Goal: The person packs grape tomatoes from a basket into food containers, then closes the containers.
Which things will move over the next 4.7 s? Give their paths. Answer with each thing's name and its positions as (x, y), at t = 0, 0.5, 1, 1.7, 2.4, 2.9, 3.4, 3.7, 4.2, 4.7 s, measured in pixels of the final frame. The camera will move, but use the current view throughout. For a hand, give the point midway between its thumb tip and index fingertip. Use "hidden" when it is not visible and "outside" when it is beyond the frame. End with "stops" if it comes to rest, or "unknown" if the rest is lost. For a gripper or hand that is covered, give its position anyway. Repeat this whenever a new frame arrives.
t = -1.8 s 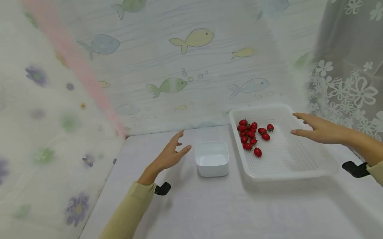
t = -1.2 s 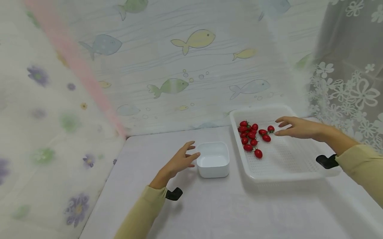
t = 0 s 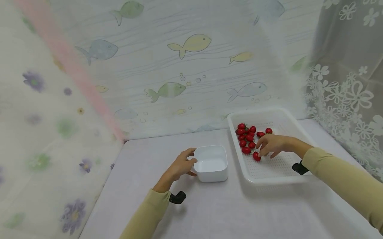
red grape tomato: (257, 157) (257, 156) (257, 157) (257, 156) (256, 150) (257, 146) (256, 144) (252, 142) (241, 143) (230, 146)
right hand: (255, 153) (253, 155) (252, 156) (252, 155) (253, 150) (254, 146) (253, 142) (249, 140) (240, 143) (228, 147)

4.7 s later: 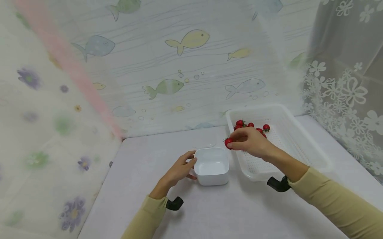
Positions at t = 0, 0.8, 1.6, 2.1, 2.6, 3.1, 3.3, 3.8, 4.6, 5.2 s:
red grape tomato: (229, 143) (209, 156) (204, 160) (202, 163) (203, 165) stops
right hand: (227, 143) (206, 157) (202, 161) (201, 164) (202, 166) (200, 162) (201, 160) (223, 148) (256, 129) (262, 129)

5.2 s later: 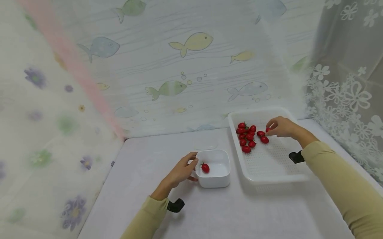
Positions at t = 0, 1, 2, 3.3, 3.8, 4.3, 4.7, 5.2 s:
red grape tomato: (264, 139) (262, 141) (260, 136) (249, 142) (238, 147) (228, 152) (221, 155) (212, 160)
right hand: (264, 131) (261, 141) (256, 134) (245, 142) (236, 148) (226, 153) (219, 156) (210, 160)

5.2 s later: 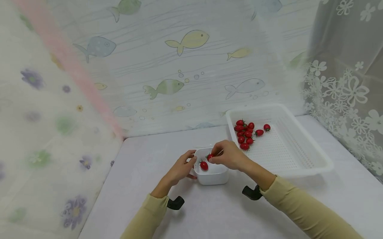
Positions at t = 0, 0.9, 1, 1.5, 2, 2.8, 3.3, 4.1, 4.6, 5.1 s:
red grape tomato: (211, 158) (204, 165) (203, 166) (204, 171) (204, 172) (208, 174) stops
right hand: (209, 158) (202, 167) (201, 168) (201, 171) (201, 171) (219, 152) (241, 133) (255, 128) (256, 132) (258, 136)

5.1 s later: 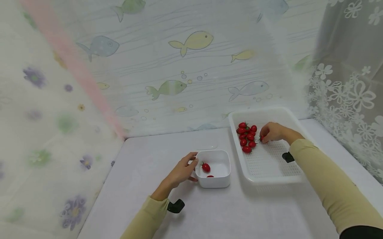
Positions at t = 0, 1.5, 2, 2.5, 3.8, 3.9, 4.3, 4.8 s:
red grape tomato: (263, 139) (261, 140) (261, 140) (259, 142) (231, 150) (229, 150) (221, 155) (214, 158)
right hand: (260, 139) (257, 137) (257, 137) (256, 138) (228, 148) (226, 149) (218, 154) (210, 158)

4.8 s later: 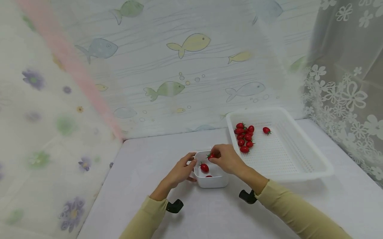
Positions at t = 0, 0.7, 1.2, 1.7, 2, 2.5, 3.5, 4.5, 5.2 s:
red grape tomato: (212, 158) (206, 161) (205, 165) stops
right hand: (208, 158) (203, 162) (203, 165) (203, 165) (204, 163) (209, 157) (248, 127) (264, 125) (262, 131)

